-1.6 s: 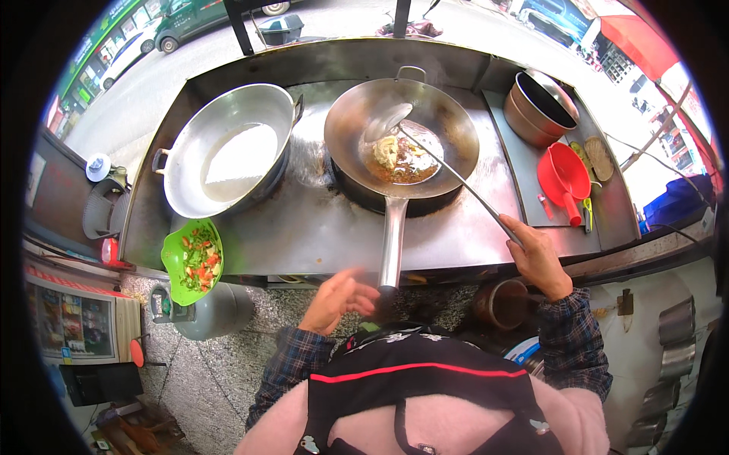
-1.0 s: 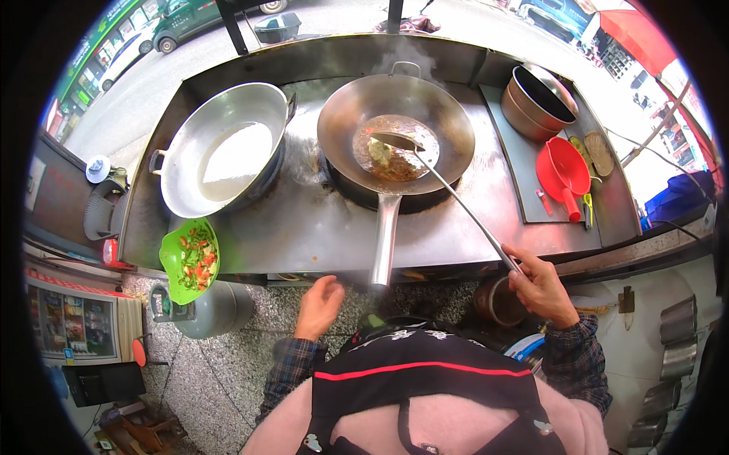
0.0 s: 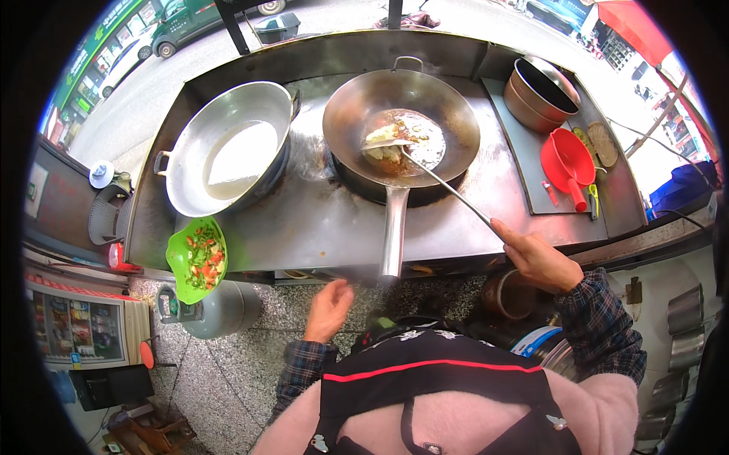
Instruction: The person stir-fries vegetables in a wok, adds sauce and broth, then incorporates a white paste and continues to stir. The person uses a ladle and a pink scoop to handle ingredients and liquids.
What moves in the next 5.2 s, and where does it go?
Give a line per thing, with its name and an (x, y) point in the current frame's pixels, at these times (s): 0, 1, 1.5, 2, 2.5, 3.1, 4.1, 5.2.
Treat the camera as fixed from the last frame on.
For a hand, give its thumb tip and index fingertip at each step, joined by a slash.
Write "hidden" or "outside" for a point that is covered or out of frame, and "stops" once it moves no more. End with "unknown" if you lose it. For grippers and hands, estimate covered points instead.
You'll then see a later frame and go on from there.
long-handled metal spatula: (439, 180) (459, 174) (472, 165) (450, 169) (451, 169) (449, 171) (439, 158) (463, 170)
right hand: (509, 248)/(495, 219) (544, 240)/(526, 213) (550, 234)/(536, 207) (516, 239)/(507, 212) (522, 245)/(513, 217) (518, 239)/(509, 218) (499, 224)/(492, 205) (505, 242)/(500, 223)

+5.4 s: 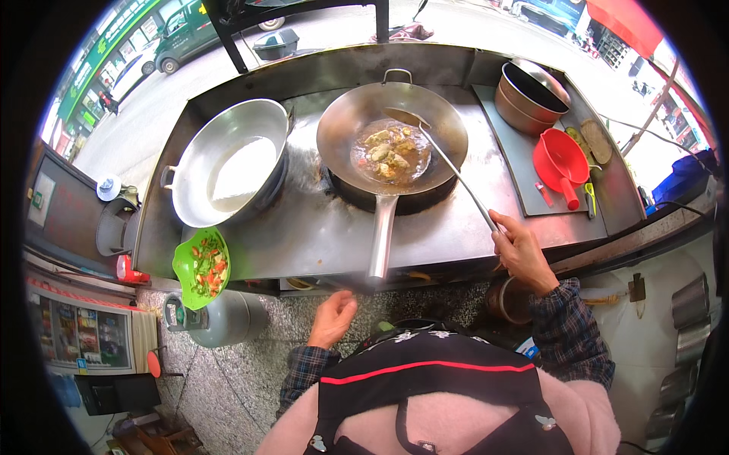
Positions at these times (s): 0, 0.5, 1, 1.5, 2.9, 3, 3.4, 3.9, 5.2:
long-handled metal spatula: (450, 165) (430, 159) (420, 174) (428, 181) (493, 187) (484, 184) (475, 175) (470, 176) (481, 153)
left hand: (353, 303)/(349, 294) (354, 308)/(349, 299) (356, 307)/(352, 300) (366, 305)/(357, 296) (363, 290)/(360, 283) (360, 289)/(358, 283) (355, 282)/(353, 279) (363, 284)/(360, 277) (366, 283)/(365, 276)
right hand: (495, 236)/(491, 216) (481, 220)/(476, 197) (495, 238)/(486, 216) (514, 236)/(500, 219) (621, 216)/(604, 195) (606, 206)/(588, 183) (596, 192)/(574, 174) (581, 196)/(559, 181) (584, 163)/(572, 147)

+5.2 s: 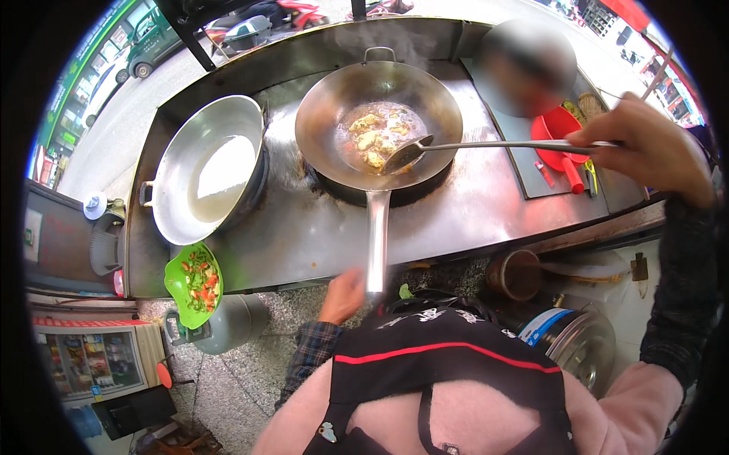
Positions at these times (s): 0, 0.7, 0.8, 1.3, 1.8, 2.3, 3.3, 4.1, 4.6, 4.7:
long-handled metal spatula: (484, 144) (489, 146) (499, 141) (521, 133) (512, 114) (484, 121) (416, 133) (421, 150) stops
left hand: (364, 280)/(362, 272) (364, 281)/(361, 272) (362, 278)/(360, 271) (360, 277)/(357, 270) (362, 280)/(358, 273) (363, 281)/(360, 274) (365, 268)/(392, 271) (257, 320)/(261, 313) (199, 310)/(203, 297) (200, 308)/(203, 294)
right hand: (600, 160)/(588, 141) (620, 158)/(607, 139) (626, 153)/(617, 134) (637, 152)/(623, 136) (607, 138)/(590, 123) (551, 180)/(543, 167) (474, 197)/(469, 181) (513, 185)/(515, 159) (487, 317)/(500, 292) (468, 340)/(481, 318)

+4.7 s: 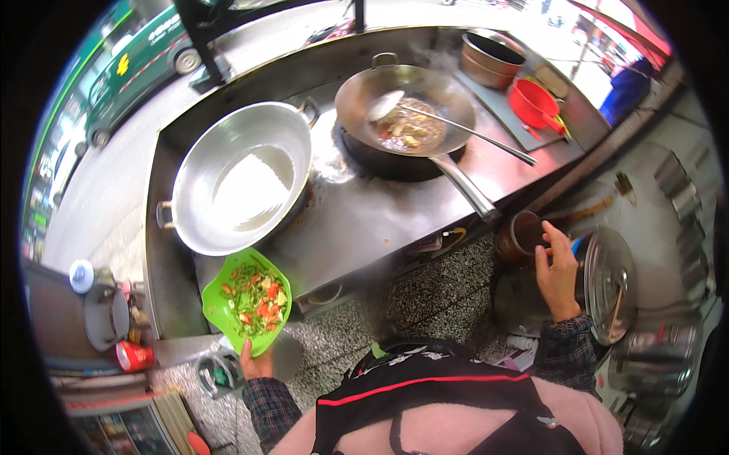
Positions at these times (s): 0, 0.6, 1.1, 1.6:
green colander of chopped vegetables: (247, 300) (437, 399) outside outside
left hand: (245, 341)/(242, 326) (384, 387)/(397, 369) outside outside
right hand: (542, 248)/(547, 223) outside outside outside

